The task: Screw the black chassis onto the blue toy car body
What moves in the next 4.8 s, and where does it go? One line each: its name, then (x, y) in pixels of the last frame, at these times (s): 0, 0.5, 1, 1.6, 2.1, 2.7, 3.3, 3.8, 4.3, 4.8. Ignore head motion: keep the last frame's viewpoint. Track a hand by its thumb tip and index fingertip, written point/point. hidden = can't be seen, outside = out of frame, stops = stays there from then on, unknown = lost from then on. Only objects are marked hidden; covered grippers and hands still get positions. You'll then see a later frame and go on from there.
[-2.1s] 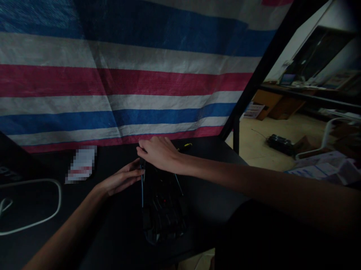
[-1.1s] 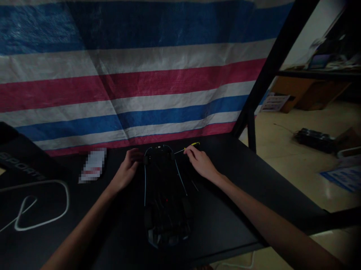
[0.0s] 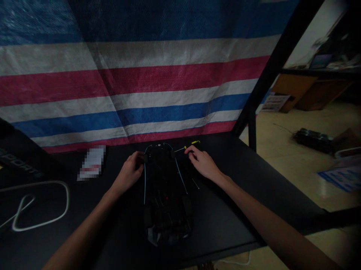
left hand: (144, 164)/(148, 158) (145, 164)/(148, 158) (146, 165)/(147, 159) (146, 165)/(148, 158) (146, 165)/(147, 155) (147, 165)/(148, 156) (147, 165)/(148, 156) (147, 165)/(149, 156) (145, 163)/(147, 155) (149, 159)/(146, 148)
right hand: (191, 155)/(186, 154) (190, 155)/(186, 155) (190, 157)/(186, 156) (190, 157)/(185, 158) (190, 158)/(186, 159) (190, 158)/(186, 160) (190, 158)/(186, 160) (190, 158)/(186, 159) (189, 157)/(185, 159) (183, 159)/(183, 159)

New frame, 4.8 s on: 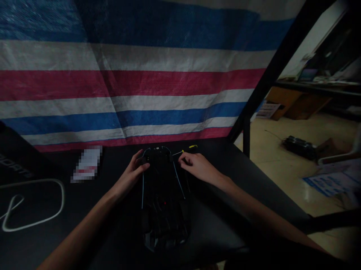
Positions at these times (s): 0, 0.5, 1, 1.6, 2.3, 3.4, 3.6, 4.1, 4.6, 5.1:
black-handled screwdriver: (186, 171) (178, 154) (183, 162) stops
right hand: (181, 163)/(180, 163) (176, 152)/(178, 157) (179, 159)/(180, 164) (177, 164)/(176, 162) (177, 166)/(171, 160) (179, 164)/(175, 161) (180, 165)/(177, 162) (181, 166)/(175, 164) stops

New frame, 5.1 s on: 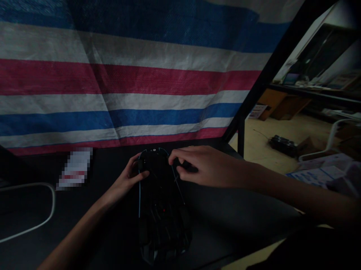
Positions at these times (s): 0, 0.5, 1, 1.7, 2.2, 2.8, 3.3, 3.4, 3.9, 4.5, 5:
black-handled screwdriver: (182, 167) (183, 167) (184, 167) (182, 165) (171, 162) (178, 160) (182, 159) (184, 164) (181, 160) (183, 162) (185, 162)
left hand: (148, 170)/(145, 154) (148, 170)/(145, 154) (148, 171)/(145, 154) (149, 170)/(145, 154) (152, 168)/(152, 154) (175, 186)/(177, 177) (178, 187)/(182, 177) (178, 187)/(181, 180) (177, 187)/(179, 179) stops
right hand: (180, 170)/(173, 167) (179, 169)/(173, 169) (182, 170)/(175, 169) (177, 165)/(173, 165) (171, 169)/(166, 167) (176, 164)/(176, 164) (179, 165)/(173, 162) (179, 168)/(170, 163) (177, 164)/(173, 163) (179, 166)/(169, 158) (183, 166)/(173, 161)

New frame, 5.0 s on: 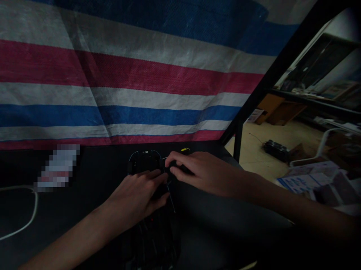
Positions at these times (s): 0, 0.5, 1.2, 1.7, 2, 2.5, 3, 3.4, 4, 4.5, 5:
right hand: (176, 174)/(165, 168) (176, 176)/(163, 170) (168, 176)/(162, 173) (175, 182)/(167, 179) (175, 175)/(169, 174) (175, 178)/(166, 172) (172, 179)/(166, 177) (171, 177)/(167, 176) (174, 177)/(170, 176) stops

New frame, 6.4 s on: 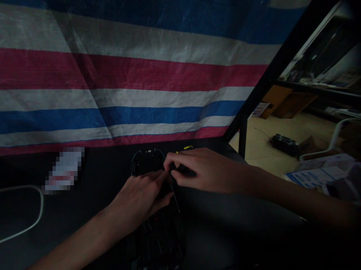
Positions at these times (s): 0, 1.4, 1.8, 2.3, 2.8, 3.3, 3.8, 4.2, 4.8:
black-handled screwdriver: (181, 170) (182, 174) (176, 164) (185, 173) (180, 171) (187, 159) (194, 190) (191, 189) (195, 189)
left hand: (171, 194)/(171, 184) (171, 195)/(170, 186) (171, 195)/(170, 184) (171, 195)/(171, 184) (171, 194)/(169, 185) (170, 195)/(168, 191) (169, 194)/(168, 188) (167, 188)/(164, 184) (165, 184)/(166, 182)
right hand: (177, 176)/(168, 175) (181, 177)/(175, 185) (169, 167)/(169, 165) (184, 178)/(178, 182) (190, 176)/(175, 180) (193, 167)/(177, 165) (182, 187)/(170, 182) (177, 189)/(166, 181) (180, 191)/(167, 181)

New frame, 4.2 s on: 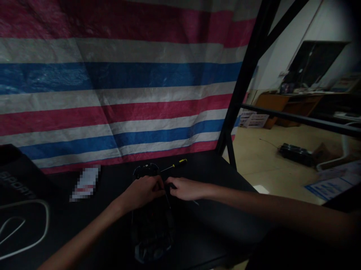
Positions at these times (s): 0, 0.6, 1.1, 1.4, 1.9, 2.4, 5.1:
left hand: (163, 192)/(162, 190) (161, 188)/(163, 188) (162, 192)/(163, 190) (162, 193)/(162, 190) (162, 190)/(162, 191) (164, 185)/(164, 187) (130, 175)/(134, 174)
right hand: (171, 192)/(164, 188) (173, 194)/(165, 188) (172, 199)/(164, 191) stops

